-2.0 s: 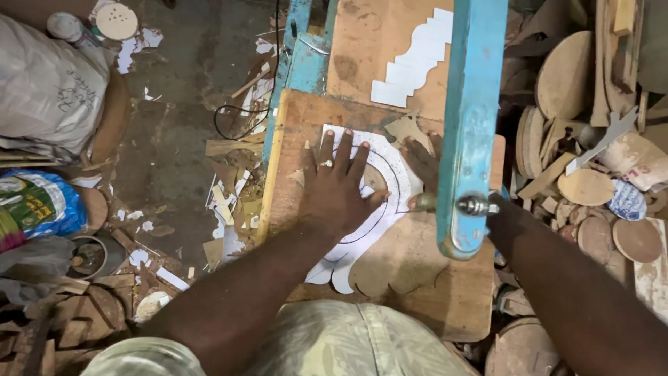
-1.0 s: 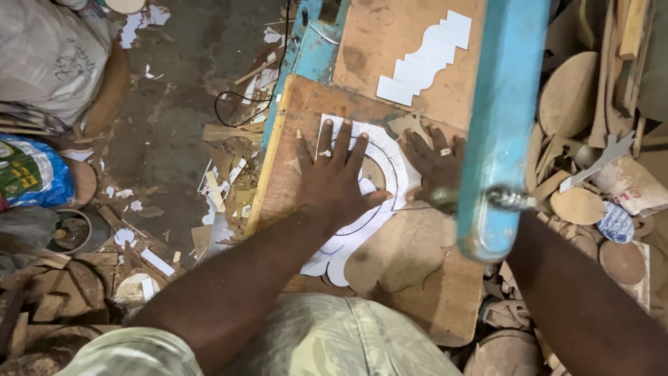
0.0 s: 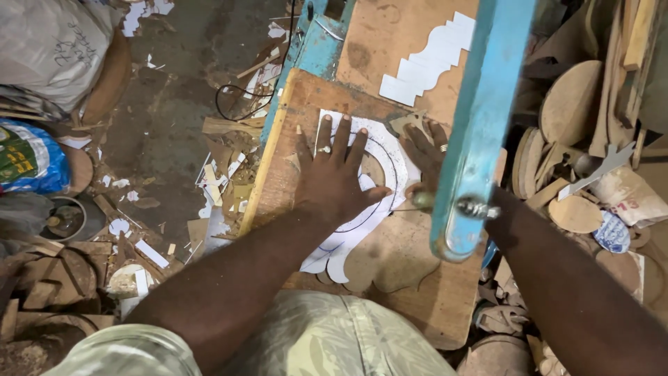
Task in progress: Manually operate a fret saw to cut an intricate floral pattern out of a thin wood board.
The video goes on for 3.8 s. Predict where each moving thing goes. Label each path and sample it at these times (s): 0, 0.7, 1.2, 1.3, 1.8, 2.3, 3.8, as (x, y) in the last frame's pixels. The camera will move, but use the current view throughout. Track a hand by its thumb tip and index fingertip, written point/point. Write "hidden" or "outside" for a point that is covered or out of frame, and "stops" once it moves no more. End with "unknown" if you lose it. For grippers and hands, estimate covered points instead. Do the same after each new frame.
left hand: (387, 194)/(363, 128) (387, 191)/(357, 128) (388, 187)/(356, 125) (388, 187)/(356, 125) (386, 186)/(354, 124) (388, 184)/(353, 123) (342, 144)/(334, 125)
right hand: (408, 199)/(407, 143) (405, 193)/(401, 137) (406, 188)/(404, 131) (404, 189)/(401, 134) (404, 193)/(401, 131) (408, 191)/(402, 129) (422, 301)/(437, 275)

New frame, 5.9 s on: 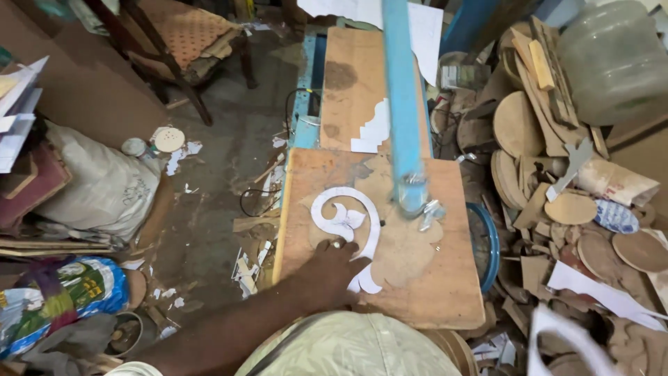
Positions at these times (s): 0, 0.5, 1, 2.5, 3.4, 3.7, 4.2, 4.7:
white floral scroll cutout board: (350, 228) (344, 232) (336, 247) (342, 247) (345, 237) (346, 235) (347, 240) (396, 254)
left hand: (357, 299)/(366, 260) (349, 301)/(358, 270) (315, 297)/(329, 270) (340, 190)/(343, 200) (331, 177)/(345, 177) (336, 175)/(351, 179) (337, 177)/(354, 187) (306, 201)/(356, 199)

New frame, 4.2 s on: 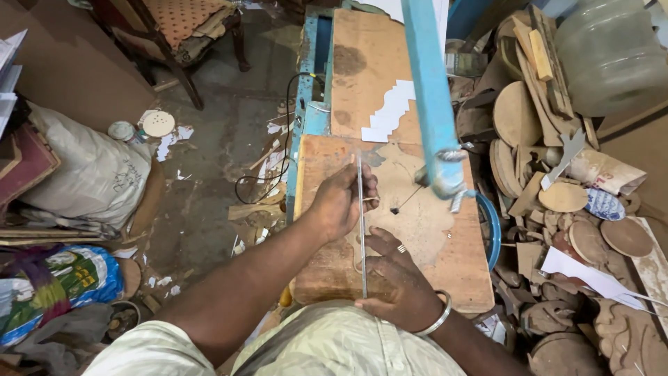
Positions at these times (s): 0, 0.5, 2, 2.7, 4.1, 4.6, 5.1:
white floral scroll cutout board: (362, 228) (420, 243) (408, 222) (411, 218) (417, 254) (400, 267) (392, 279)
left hand: (350, 163)/(368, 174) (331, 189)/(375, 187) (385, 210)/(388, 184) (394, 216)/(394, 182) (385, 265)/(381, 248) (375, 251)/(375, 239) (384, 263)/(380, 246)
right hand: (359, 307)/(360, 266) (381, 326)/(397, 295) (397, 259)/(396, 231) (395, 257)/(399, 229) (428, 266)/(438, 248) (425, 285)/(431, 269) (410, 269)/(409, 254)

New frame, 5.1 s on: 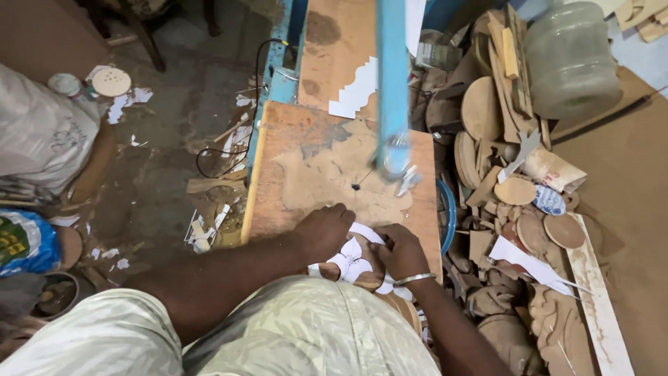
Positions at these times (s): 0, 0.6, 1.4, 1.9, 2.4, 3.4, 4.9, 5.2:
white floral scroll cutout board: (355, 256) (337, 241) (320, 216) (329, 207) (333, 204) stops
left hand: (348, 239)/(345, 222) (331, 216)/(345, 204) (339, 194)/(345, 170) (354, 187)/(364, 165) (360, 183)/(371, 164) stops
right hand: (374, 247)/(374, 231) (362, 242)/(371, 233) (340, 268)/(346, 240) (339, 266)/(344, 240) (337, 258)/(345, 233) stops

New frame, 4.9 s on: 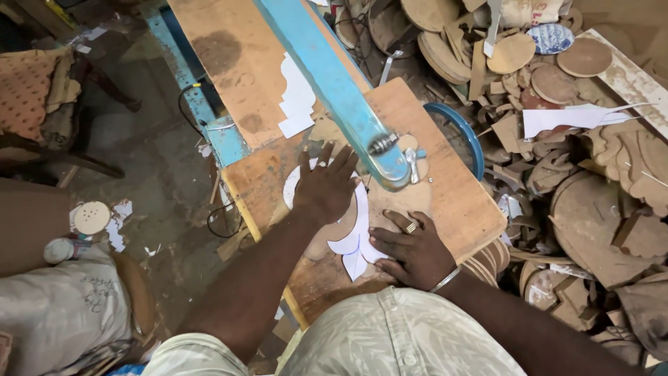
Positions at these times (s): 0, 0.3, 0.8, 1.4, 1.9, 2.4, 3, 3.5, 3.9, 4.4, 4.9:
white floral scroll cutout board: (342, 217) (342, 216) (342, 215) (342, 217) (341, 216) (342, 215) (343, 217) (341, 216) (341, 214) (325, 232) (317, 245)
left hand: (354, 180)/(354, 153) (355, 179)/(354, 152) (355, 180)/(354, 152) (353, 181)/(350, 156) (352, 179)/(351, 154) (354, 178)/(351, 151) (353, 182)/(348, 156) (352, 180)/(347, 155) (349, 178)/(345, 152) (321, 210)/(328, 186) (311, 214)/(322, 204)

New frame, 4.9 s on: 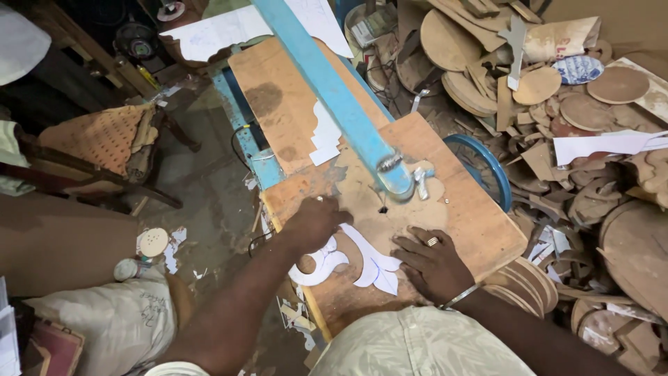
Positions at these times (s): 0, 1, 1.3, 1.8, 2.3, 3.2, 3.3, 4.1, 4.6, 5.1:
white floral scroll cutout board: (342, 258) (371, 279) (380, 287) (386, 295) (391, 294) (395, 279) (396, 278) (404, 292) stops
left hand: (338, 229)/(347, 220) (342, 266)/(348, 250) (348, 284)/(347, 264) (350, 296)/(352, 273) (361, 296)/(361, 271) (340, 291)/(323, 264) (342, 285)/(325, 258) (399, 278)/(392, 271) (371, 279)/(380, 253) (418, 284)/(417, 267)
right hand: (405, 268)/(394, 253) (433, 256)/(430, 248) (446, 255)/(443, 246) (452, 259)/(448, 250) (453, 256)/(448, 246) (472, 236)/(462, 228) (473, 235)/(463, 227) (466, 239)/(454, 233) (472, 246)/(460, 239) (471, 239)/(458, 230)

